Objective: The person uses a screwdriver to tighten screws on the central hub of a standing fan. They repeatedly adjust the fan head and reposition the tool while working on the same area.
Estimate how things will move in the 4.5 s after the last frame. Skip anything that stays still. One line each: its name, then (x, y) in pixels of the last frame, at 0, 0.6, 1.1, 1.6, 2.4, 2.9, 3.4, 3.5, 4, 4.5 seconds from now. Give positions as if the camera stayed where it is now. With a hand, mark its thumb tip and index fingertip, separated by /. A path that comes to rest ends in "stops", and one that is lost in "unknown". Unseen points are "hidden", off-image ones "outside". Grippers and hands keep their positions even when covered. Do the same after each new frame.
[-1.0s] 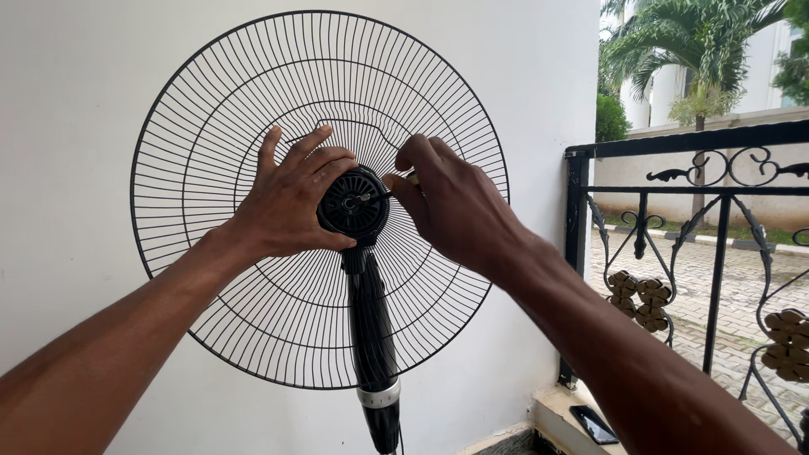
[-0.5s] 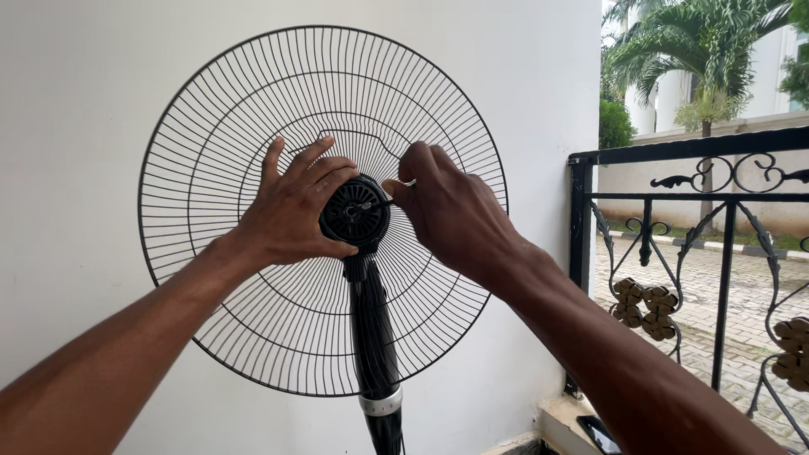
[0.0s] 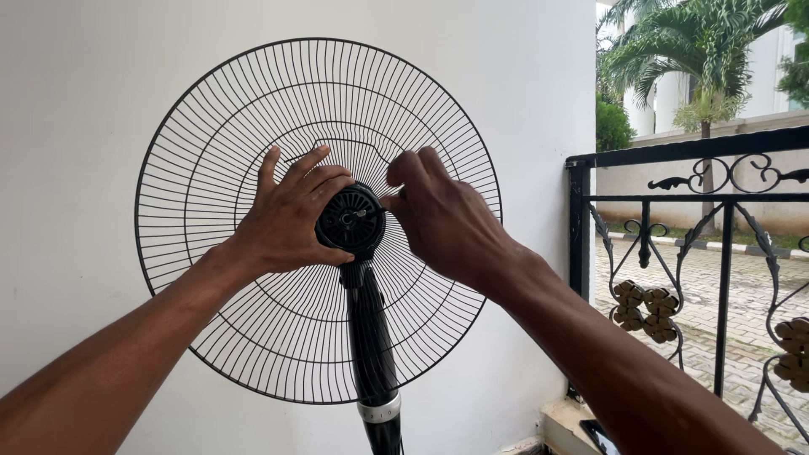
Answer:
right hand: (393, 203)/(398, 187) (375, 200)/(389, 181) (394, 200)/(389, 178) (394, 185)/(411, 180) (437, 219)/(397, 219) (385, 207)/(399, 207) (398, 209)/(396, 201) (397, 209)/(395, 199) (394, 196)/(401, 196) (392, 208)/(402, 199)

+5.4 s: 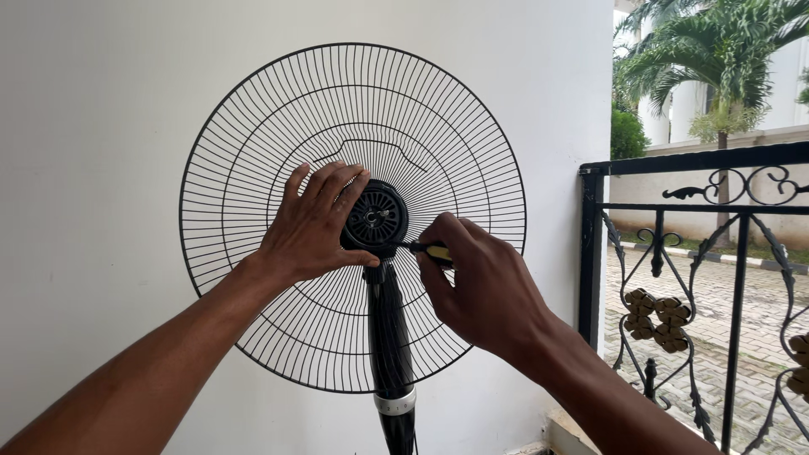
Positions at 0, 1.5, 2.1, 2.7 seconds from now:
yellow and black screwdriver: (430, 250) (395, 219) (386, 217) (385, 212)
right hand: (422, 258)/(430, 245) (399, 226)/(397, 217) (389, 225)/(390, 215) (378, 224)/(389, 210)

